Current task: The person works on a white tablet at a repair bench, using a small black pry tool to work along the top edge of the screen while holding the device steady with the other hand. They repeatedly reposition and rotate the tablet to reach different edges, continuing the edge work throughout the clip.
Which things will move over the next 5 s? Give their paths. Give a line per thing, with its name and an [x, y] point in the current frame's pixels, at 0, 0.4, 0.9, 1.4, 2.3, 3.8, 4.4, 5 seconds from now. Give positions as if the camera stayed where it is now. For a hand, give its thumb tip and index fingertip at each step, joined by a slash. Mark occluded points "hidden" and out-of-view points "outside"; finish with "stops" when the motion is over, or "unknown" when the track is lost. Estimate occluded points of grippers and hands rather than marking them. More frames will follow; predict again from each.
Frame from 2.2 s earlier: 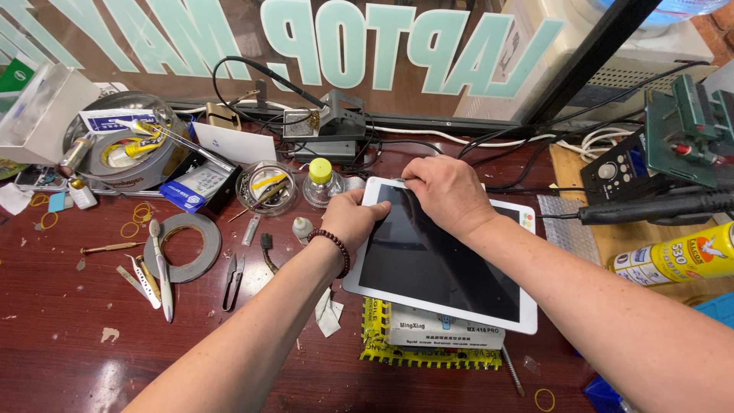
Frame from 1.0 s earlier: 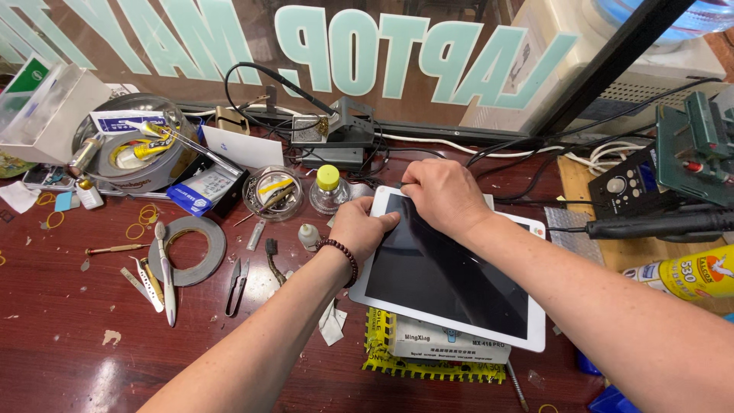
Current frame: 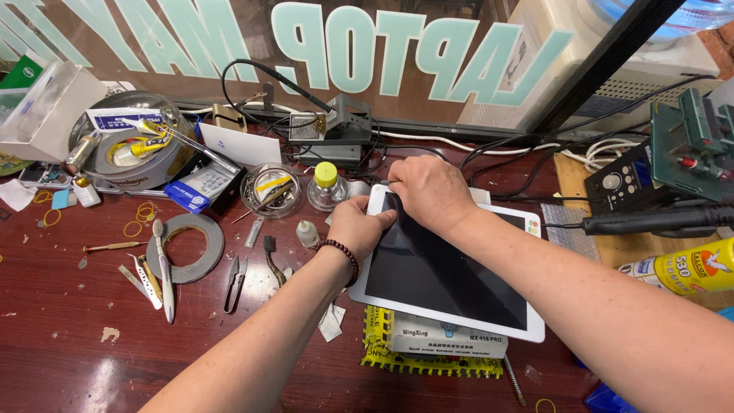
small black pry blade: [387, 182] [441, 121] [509, 204] [509, 204] [511, 206] [511, 204] [509, 203] [480, 197]
left hand: [394, 214]/[388, 209] [395, 213]/[389, 209] [395, 216]/[391, 213] [408, 219]/[398, 213] [485, 287]/[441, 212] [400, 227]/[404, 224] stops
right hand: [393, 184]/[397, 182] [444, 130]/[448, 130] [525, 214]/[528, 208] [521, 211]/[524, 206] [520, 213]/[525, 209] [517, 214]/[522, 208] [515, 211]/[521, 207] [487, 204]/[492, 201]

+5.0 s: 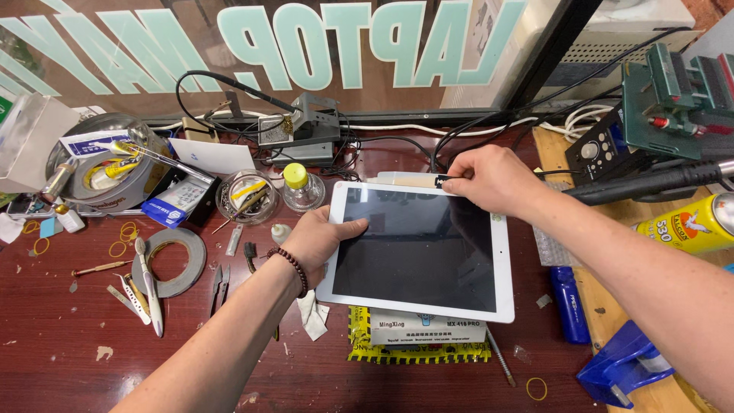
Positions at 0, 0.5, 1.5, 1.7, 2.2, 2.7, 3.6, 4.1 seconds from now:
small black pry blade: [443, 180] [437, 184] [418, 179] [433, 142] [546, 215] [542, 216] [429, 236] [431, 226]
left hand: [364, 222]/[367, 217] [363, 221]/[366, 217] [365, 221]/[367, 216] [362, 219]/[365, 217] [310, 244]/[309, 243] [326, 300]/[324, 293] [274, 292]/[273, 294] [272, 295]/[270, 293]
right hand: [449, 187]/[455, 183] [443, 190]/[448, 182] [426, 188]/[433, 182] [434, 149]/[441, 145] [547, 223]/[551, 212] [548, 224]/[548, 218] [436, 239]/[439, 232] [434, 228]/[438, 224]

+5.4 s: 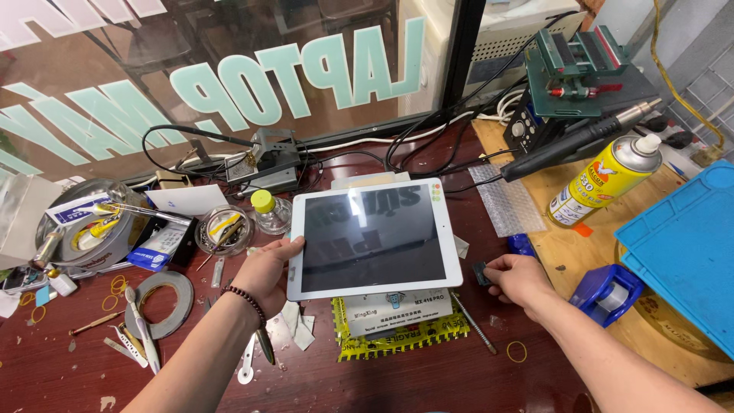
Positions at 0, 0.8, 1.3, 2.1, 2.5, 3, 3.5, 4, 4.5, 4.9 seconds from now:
white tablet: [372, 239] [371, 239] [358, 209] [280, 223] [312, 247] [347, 266] stops
small black pry blade: [482, 273] [473, 225] [466, 226] [379, 243] [421, 180] [408, 184] [390, 188] [388, 185] [388, 186] [383, 188]
left hand: [299, 239]/[301, 247] [308, 225]/[328, 235] [281, 212]/[306, 217] [220, 271]/[234, 257] [251, 295]/[264, 274] [294, 307]/[303, 290] [267, 258]/[291, 260] [327, 232]/[327, 190] stops
right hand: [487, 272]/[485, 271] [476, 229]/[472, 228] [471, 231]/[464, 227] [386, 246]/[383, 236] [423, 180]/[415, 179] [413, 190]/[417, 184] [396, 191]/[398, 184] [394, 189]/[396, 183] [394, 189]/[395, 185] [389, 190]/[389, 184]

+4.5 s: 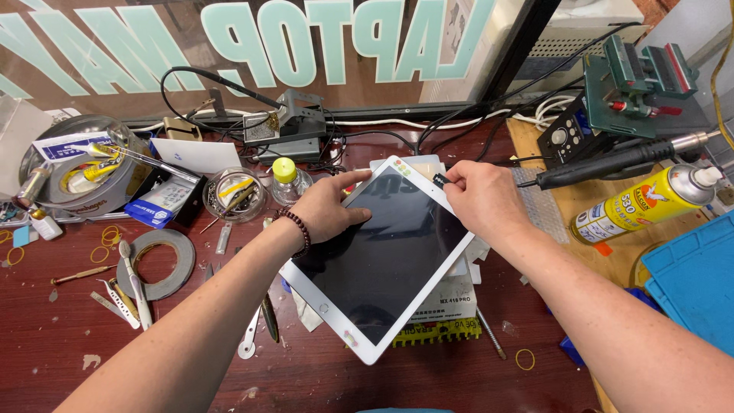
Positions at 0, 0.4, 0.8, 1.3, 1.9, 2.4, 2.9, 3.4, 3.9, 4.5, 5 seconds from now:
small translucent dropper bottle: [270, 224] [270, 224] [270, 224] [270, 224] [270, 224] [282, 186] [396, 180] [417, 180] [409, 172] [271, 229] [266, 220]
left hand: [368, 218]/[368, 173] [374, 221]/[369, 174] [374, 220]/[369, 172] [374, 221]/[370, 174] [249, 222]/[246, 204] [294, 204]/[286, 193] [387, 193]/[389, 165] [397, 191]/[409, 165] [391, 185]/[399, 160] [281, 236]/[263, 225] [278, 227]/[297, 247]
right hand: [448, 184]/[447, 180] [445, 185]/[444, 178] [443, 182]/[441, 175] [439, 179]/[436, 175] [438, 185]/[441, 163] [442, 191]/[450, 172] stops

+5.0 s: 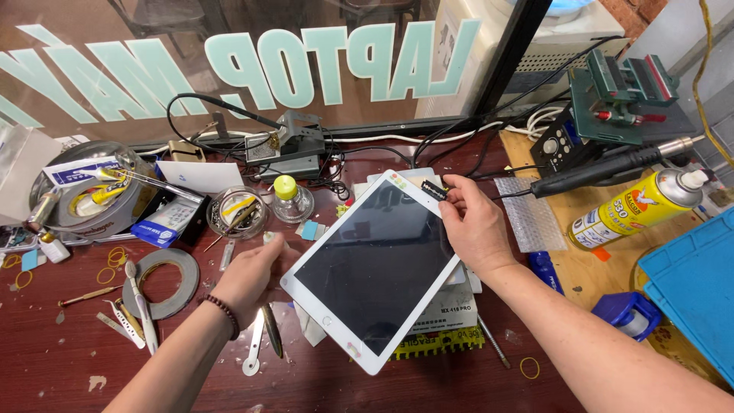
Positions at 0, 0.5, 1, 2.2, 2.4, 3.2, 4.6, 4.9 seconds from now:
small black pry blade: [435, 190] [430, 187] [427, 186] [427, 188] [425, 187] [399, 167] [403, 170] [425, 186]
left hand: [281, 242]/[299, 261] [351, 246]/[352, 202] [361, 231]/[364, 189] [366, 224]/[363, 185] [374, 227]/[372, 184] [387, 222]/[367, 172] [457, 265]/[397, 175] [458, 264]/[397, 179]
right hand: [443, 204]/[447, 179] [437, 196]/[442, 191] [435, 194]/[440, 193] [434, 193]/[439, 194] [433, 191]/[436, 190] [407, 171]/[411, 172] [407, 173]/[410, 169] [433, 191]/[435, 185]

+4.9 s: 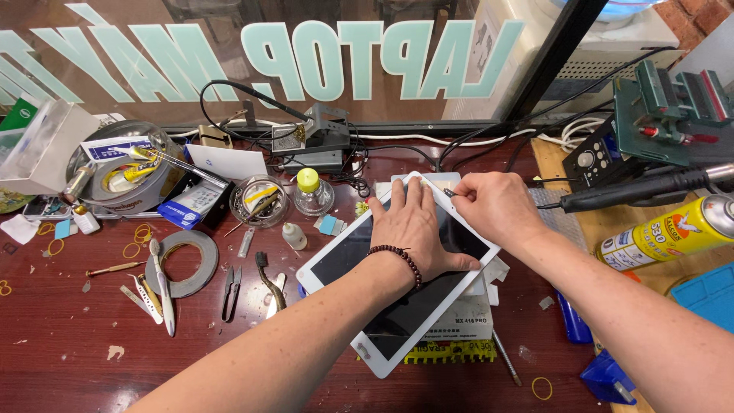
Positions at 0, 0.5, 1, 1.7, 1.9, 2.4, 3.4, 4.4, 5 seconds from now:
small black pry blade: [448, 192] [440, 184] [451, 194] [489, 224] [489, 223] [479, 216] [501, 220] [501, 229] [499, 230]
right hand: [457, 197]/[459, 192] [447, 189]/[451, 188] [458, 200]/[462, 193] [496, 232]/[498, 226] [496, 232]/[497, 229] [485, 225]/[487, 220] [507, 230]/[514, 231] [507, 239]/[509, 242] [504, 238]/[509, 238]

